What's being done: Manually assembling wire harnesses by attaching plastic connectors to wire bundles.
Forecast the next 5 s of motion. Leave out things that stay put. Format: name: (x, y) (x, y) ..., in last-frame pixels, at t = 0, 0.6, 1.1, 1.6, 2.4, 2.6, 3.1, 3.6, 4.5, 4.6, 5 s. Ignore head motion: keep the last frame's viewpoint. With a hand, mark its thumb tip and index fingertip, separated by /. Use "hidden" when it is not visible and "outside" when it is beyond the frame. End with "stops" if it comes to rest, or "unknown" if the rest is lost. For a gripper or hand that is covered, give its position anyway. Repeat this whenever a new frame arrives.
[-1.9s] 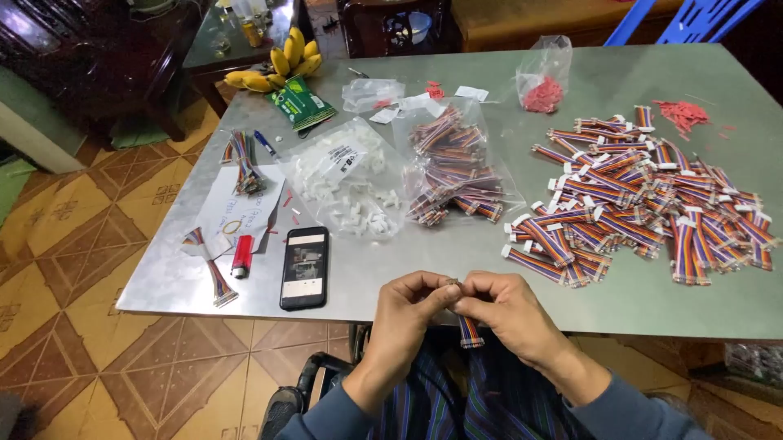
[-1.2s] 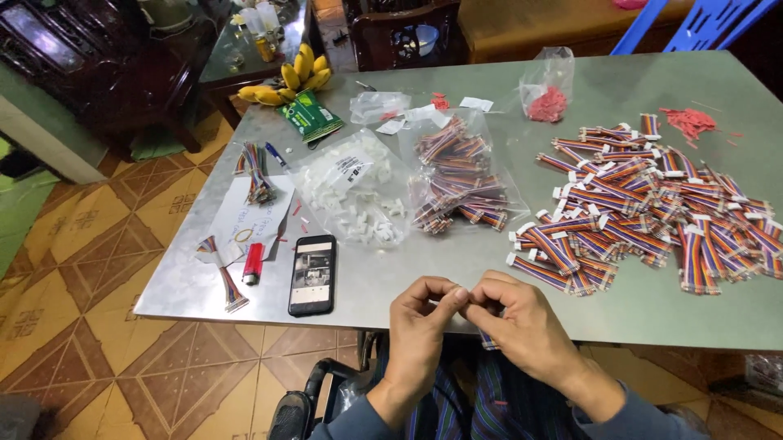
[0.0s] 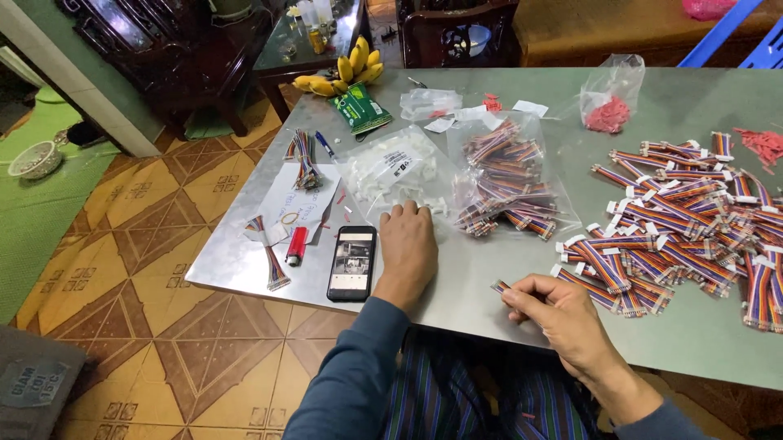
multicolored ribbon wire bundle: (507, 292) (503, 294) (542, 287) (543, 298) (529, 276) (527, 276) (523, 278) stops
small white plastic connector: hidden hidden (474, 260) (495, 273) (501, 270) stops
left hand: (419, 228)/(425, 226) (420, 232)/(429, 231) (479, 263)/(485, 265) (498, 277)/(501, 261) (501, 272)/(506, 267) stops
right hand: (506, 293)/(506, 303) (503, 296)/(504, 306) (520, 269)/(516, 275) (521, 278)/(518, 284) (524, 280)/(523, 290) (525, 280)/(523, 288) (523, 282)/(519, 287) stops

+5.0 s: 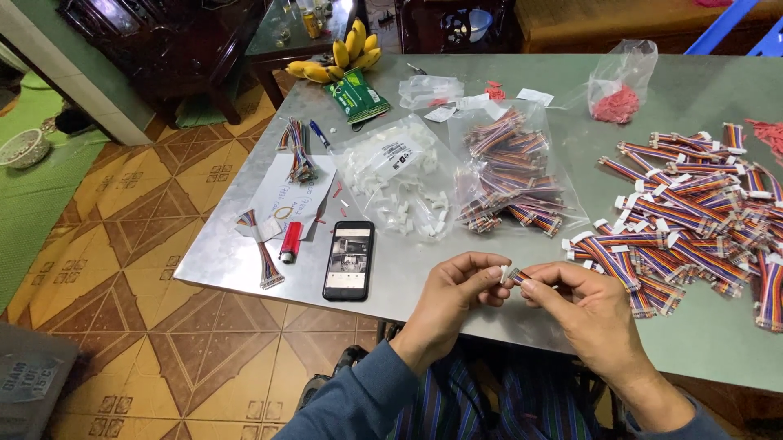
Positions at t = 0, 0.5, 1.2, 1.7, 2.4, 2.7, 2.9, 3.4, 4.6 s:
small white plastic connector: (505, 274) (506, 273) (505, 274) (508, 277) (516, 286) (513, 290) stops
left hand: (500, 270)/(508, 265) (501, 271)/(508, 265) (500, 270)/(506, 263) (504, 272)/(510, 267) (514, 290)/(520, 277) (511, 291)/(518, 282) (508, 289)/(515, 282) (510, 291)/(516, 286) (510, 276)/(509, 291)
right hand: (525, 285)/(521, 291) (526, 286)/(522, 291) (522, 287)/(520, 292) (525, 285)/(523, 295) (531, 296)/(530, 312) (523, 297)/(526, 305) (517, 296)/(520, 308) (521, 293)/(520, 305) (514, 291)/(512, 299)

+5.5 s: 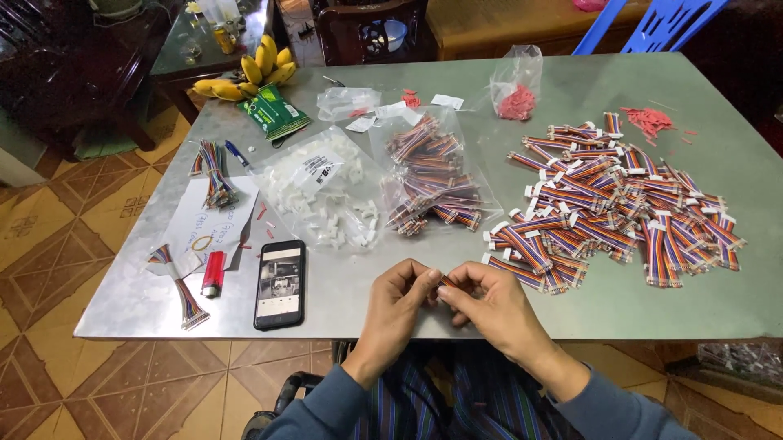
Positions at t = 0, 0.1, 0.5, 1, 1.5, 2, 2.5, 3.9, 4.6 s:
multicolored ribbon wire bundle: (445, 285) (446, 285) (448, 284) (446, 284) (453, 290) (482, 265) stops
small white plastic connector: hidden hidden hidden (437, 278) (445, 278) (469, 258) stops
left hand: (439, 269)/(435, 291) (440, 272)/(437, 290) (440, 268)/(436, 290) (435, 267)/(430, 291) (447, 304)/(445, 280) (316, 299)/(235, 268) (291, 308)/(242, 283) (282, 295)/(279, 298) (288, 291)/(283, 285)
right hand: (440, 289)/(440, 294) (442, 289)/(446, 298) (441, 288)/(445, 299) (440, 291)/(437, 300) (450, 287)/(447, 291) (472, 265)/(484, 277) (478, 269)/(476, 265) (475, 273)/(475, 267) (476, 274)/(477, 269)

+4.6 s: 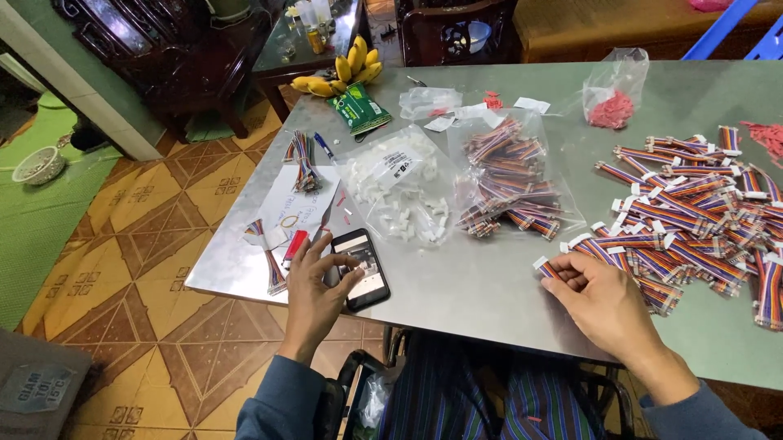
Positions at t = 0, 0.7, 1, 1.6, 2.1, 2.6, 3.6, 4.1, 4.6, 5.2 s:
multicolored ribbon wire bundle: (552, 271) (552, 273) (550, 271) (549, 272) (550, 272) (550, 271) (548, 273) (549, 271) (549, 272) (542, 296)
small white plastic connector: (541, 263) (540, 264) (539, 263) (539, 263) (539, 263) (539, 264) (539, 263) (539, 262) (539, 263) (527, 274)
left hand: (361, 271)/(357, 265) (361, 279)/(333, 242) (379, 311)/(346, 256) (384, 313)/(347, 254) (377, 310)/(331, 251) (385, 314)/(355, 256) (388, 292)/(317, 232) (378, 303)/(317, 243) (380, 303)/(333, 245) (524, 274)/(521, 283)
right hand: (547, 282)/(549, 276) (548, 282)/(547, 278) (546, 281)/(547, 276) (546, 282)/(546, 278) (546, 281)/(545, 278) (547, 281)/(546, 278) (546, 282)/(545, 278) (547, 281)/(546, 276) (546, 281)/(546, 278) (531, 293)/(526, 288)

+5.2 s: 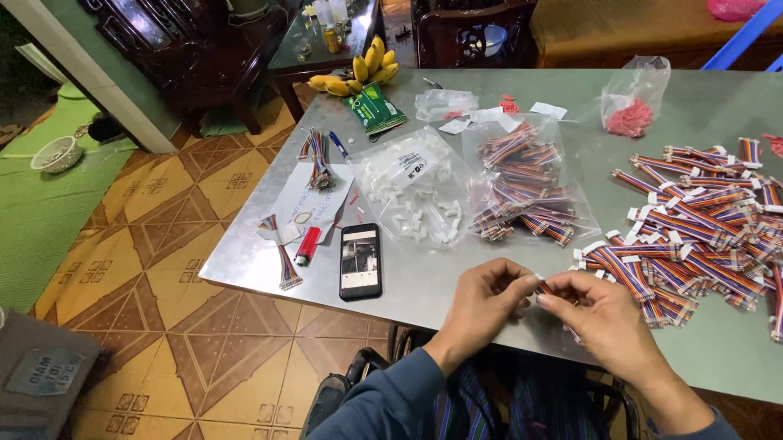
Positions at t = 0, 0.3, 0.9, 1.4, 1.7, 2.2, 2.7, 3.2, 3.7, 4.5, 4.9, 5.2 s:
multicolored ribbon wire bundle: (554, 301) (542, 289) (587, 268) (609, 289) (608, 286) (614, 288) (621, 291) stops
small white plastic connector: (538, 279) (530, 284) (566, 260) (576, 271) stops
multicolored ribbon wire bundle: hidden hidden hidden hidden (534, 227) (507, 262) (540, 287) (535, 285) (540, 298) (534, 343) (521, 299) (516, 286)
left hand: (536, 278)/(532, 287) (529, 277)/(521, 292) (531, 274)/(529, 273) (536, 224)/(539, 224) (538, 237)/(537, 238) (504, 284)/(493, 266) (528, 310)/(522, 303) (529, 310)/(524, 320) (535, 321)/(528, 330) (536, 304)/(521, 310) (519, 283)/(517, 296) (391, 136)/(386, 116)
right hand: (542, 298)/(536, 293) (537, 297)/(535, 304) (577, 272)/(571, 272) (599, 266)/(596, 260) (607, 271)/(602, 266) (591, 267)/(588, 266) (528, 288)/(536, 302) (526, 293)/(530, 299) (531, 289)/(549, 311) (517, 320)/(524, 329) (517, 294)/(512, 304) (513, 289)/(514, 299)

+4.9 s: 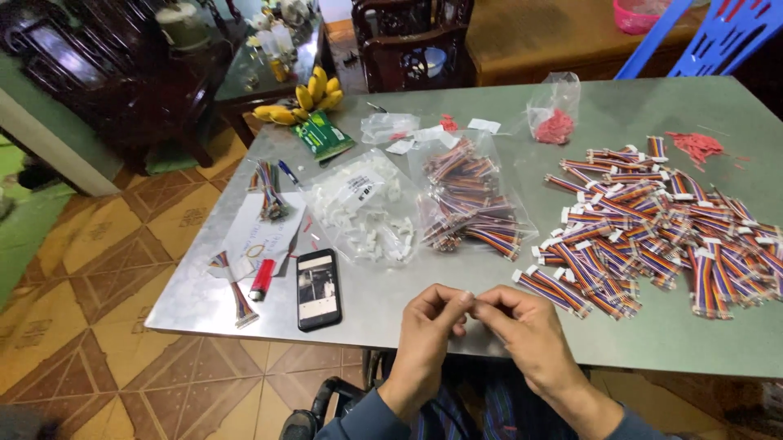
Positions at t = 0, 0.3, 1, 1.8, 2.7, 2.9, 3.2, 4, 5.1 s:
multicolored ribbon wire bundle: (473, 308) (470, 296) (466, 302) (473, 296) (482, 294) (482, 295) (483, 296) (491, 308) (510, 322)
clear bag of white connectors: (365, 209) (372, 206) (381, 188) stops
small white plastic connector: hidden hidden hidden (408, 257) (467, 284) (470, 287) (472, 289) (479, 302) (478, 301)
left hand: (469, 293)/(469, 306) (338, 163)/(332, 144) (344, 114)/(345, 124) (424, 261)/(417, 254) (465, 284)/(470, 275) (466, 285)/(474, 277) (469, 287)/(477, 280) (475, 304)/(482, 293) (470, 299)/(478, 293)
right hand: (469, 304)/(467, 314) (467, 299)/(469, 309) (464, 303)/(468, 315) (471, 299)/(471, 309) (485, 295)/(481, 300) (483, 297)/(479, 302) (486, 296)/(481, 305) (494, 311)/(492, 323) (482, 309)/(484, 319)

